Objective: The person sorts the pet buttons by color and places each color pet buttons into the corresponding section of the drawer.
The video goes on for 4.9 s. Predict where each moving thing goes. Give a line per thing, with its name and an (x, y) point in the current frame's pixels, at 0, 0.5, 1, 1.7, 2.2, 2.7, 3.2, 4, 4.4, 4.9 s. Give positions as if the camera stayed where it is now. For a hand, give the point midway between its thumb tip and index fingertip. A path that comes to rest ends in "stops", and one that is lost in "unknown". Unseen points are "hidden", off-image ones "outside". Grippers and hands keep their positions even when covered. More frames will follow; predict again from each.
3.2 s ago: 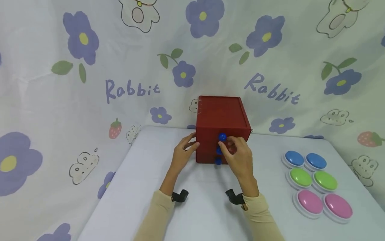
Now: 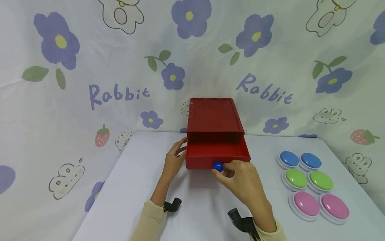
red drawer with blue knob: (217, 153) (218, 156) (218, 158) (219, 161) stops
pink pet button: (306, 205) (306, 205) (306, 205) (306, 205) (306, 205) (306, 205) (306, 202) (302, 190) (294, 172) (274, 156)
right hand: (212, 175) (213, 183) (213, 189) (215, 195) (224, 198) (288, 182) (303, 203) (300, 193) (292, 178) (272, 161)

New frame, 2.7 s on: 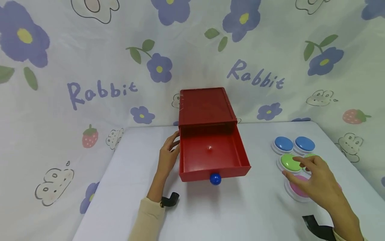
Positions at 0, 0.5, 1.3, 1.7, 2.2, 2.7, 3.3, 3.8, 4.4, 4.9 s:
pink pet button: (298, 187) (300, 187) (296, 176) (287, 160) (266, 145) (232, 145) (205, 149) (196, 159) stops
right hand: (282, 169) (298, 188) (294, 179) (286, 166) (265, 151) (229, 148) (201, 152) (194, 153) (232, 150) (266, 165)

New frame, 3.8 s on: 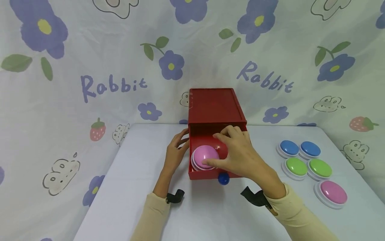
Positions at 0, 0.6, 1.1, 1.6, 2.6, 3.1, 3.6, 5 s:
pink pet button: (332, 193) (332, 193) (332, 193) (332, 193) (335, 192) (334, 189) (327, 179) (285, 149)
right hand: (204, 151) (242, 151) (274, 166) (299, 178) (334, 201) (336, 196) (326, 185) (278, 160)

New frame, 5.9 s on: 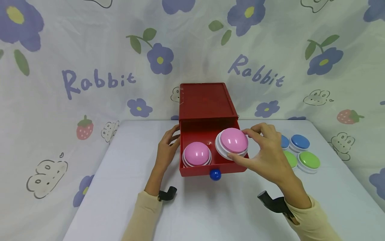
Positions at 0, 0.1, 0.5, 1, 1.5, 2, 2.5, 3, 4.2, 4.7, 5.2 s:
red drawer with blue knob: (214, 150) (214, 150) (214, 150) (214, 150) (213, 150) (213, 147) (212, 143) (211, 141) (210, 132) (209, 126) (209, 125)
pink pet button: (232, 143) (230, 142) (224, 152) (228, 147) (228, 147) (228, 147) (228, 147) (228, 147) (228, 147) hidden hidden
right hand: (231, 147) (229, 147) (233, 148) (214, 185) (207, 182) (207, 176) (206, 167) (206, 162) (204, 144) (204, 135) (203, 138)

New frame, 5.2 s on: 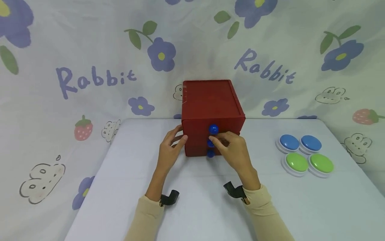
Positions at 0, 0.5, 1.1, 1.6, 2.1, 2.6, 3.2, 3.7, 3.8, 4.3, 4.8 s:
red drawer with blue knob: (211, 142) (212, 144) (214, 152) (215, 158) (215, 162) stops
right hand: (207, 140) (205, 151) (208, 168) (209, 180) (209, 188) (209, 191) (211, 194) (253, 180) (261, 173) (291, 161) (292, 165)

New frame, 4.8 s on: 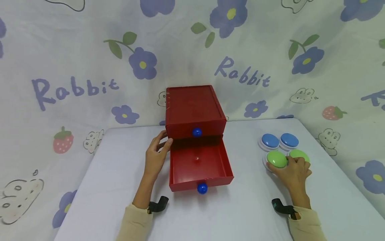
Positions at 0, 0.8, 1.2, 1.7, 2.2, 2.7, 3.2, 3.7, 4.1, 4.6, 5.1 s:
green pet button: (276, 160) (252, 148) (238, 152) (210, 158) (191, 165) (191, 164) (188, 172) stops
right hand: (273, 162) (249, 152) (233, 155) (206, 161) (186, 168) (184, 166) (187, 160) (206, 157) (230, 152) (260, 152) (291, 157)

